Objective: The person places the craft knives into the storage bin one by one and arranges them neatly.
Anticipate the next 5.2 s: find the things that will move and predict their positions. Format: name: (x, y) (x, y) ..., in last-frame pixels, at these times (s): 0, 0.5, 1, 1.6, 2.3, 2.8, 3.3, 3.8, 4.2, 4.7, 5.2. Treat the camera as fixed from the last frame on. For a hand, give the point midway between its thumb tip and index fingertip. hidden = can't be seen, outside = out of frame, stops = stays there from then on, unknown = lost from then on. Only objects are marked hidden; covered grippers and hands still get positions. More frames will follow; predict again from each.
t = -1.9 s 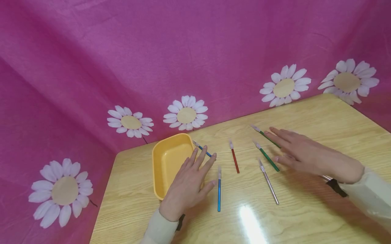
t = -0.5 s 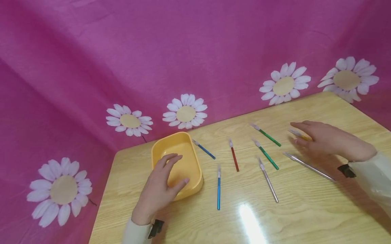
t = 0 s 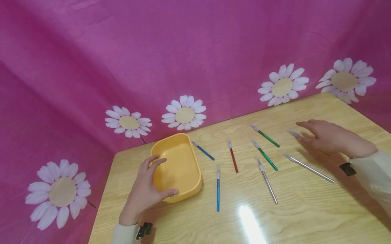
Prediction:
gold craft knife: (310, 143) (310, 143) (310, 141) (311, 143) (294, 136) (265, 138) (230, 141) (197, 143) (177, 147) (164, 149) (166, 160)
left hand: (176, 172) (169, 177) (170, 179) (170, 183) stops
right hand: (296, 131) (302, 136) (303, 140) (307, 143) (289, 135) (262, 136) (230, 139) (198, 141) (180, 145) (168, 148) (170, 155)

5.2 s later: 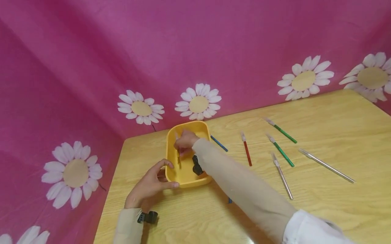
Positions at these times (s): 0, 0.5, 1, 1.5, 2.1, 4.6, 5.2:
silver craft knife: (327, 166) (327, 166) (327, 166) (327, 166) (327, 166) (327, 164) (319, 156)
right hand: (182, 146) (183, 148) (183, 151) (178, 144) (195, 135) (319, 161) (311, 153)

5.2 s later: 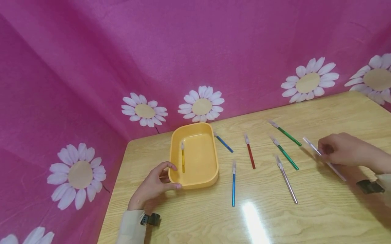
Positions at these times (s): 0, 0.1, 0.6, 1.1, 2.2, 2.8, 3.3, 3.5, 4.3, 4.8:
silver craft knife: (324, 159) (318, 157) (302, 153) (302, 154) (219, 138) (183, 137) (186, 153) (186, 154) (185, 158) (185, 158)
left hand: (182, 175) (182, 175) (179, 167) stops
right hand: (316, 156) (311, 155) (297, 152) (298, 153) (217, 132) (185, 135) (189, 148) (190, 150) (188, 155) (186, 144)

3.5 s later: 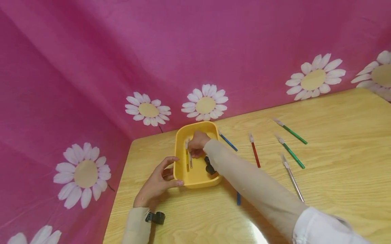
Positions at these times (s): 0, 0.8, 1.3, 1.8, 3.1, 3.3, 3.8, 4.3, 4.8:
right hand: (194, 149) (192, 154) (190, 143) (233, 125) (287, 131) (287, 131) (289, 132) stops

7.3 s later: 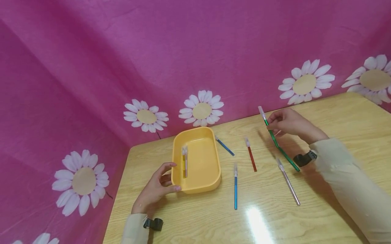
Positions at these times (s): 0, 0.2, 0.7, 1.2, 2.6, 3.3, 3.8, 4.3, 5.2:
green craft knife: (269, 127) (265, 127) (253, 126) (225, 129) (184, 149) (188, 157) (188, 160) stops
right hand: (266, 126) (263, 126) (250, 125) (224, 126) (188, 146) (191, 153) (192, 153) (192, 154) (186, 137)

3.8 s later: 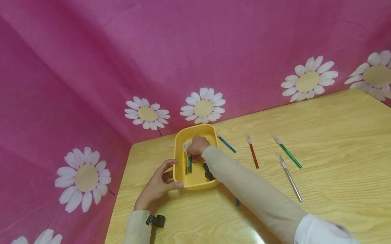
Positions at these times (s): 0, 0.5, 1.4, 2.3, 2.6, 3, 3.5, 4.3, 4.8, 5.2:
green craft knife: (288, 152) (288, 152) (288, 152) (288, 152) (288, 152) (288, 152) (288, 152) (288, 150) (286, 146) (286, 143)
right hand: (193, 151) (194, 151) (188, 135) (244, 120) (259, 123) (273, 132) (279, 144) (279, 143) (280, 139) (278, 136)

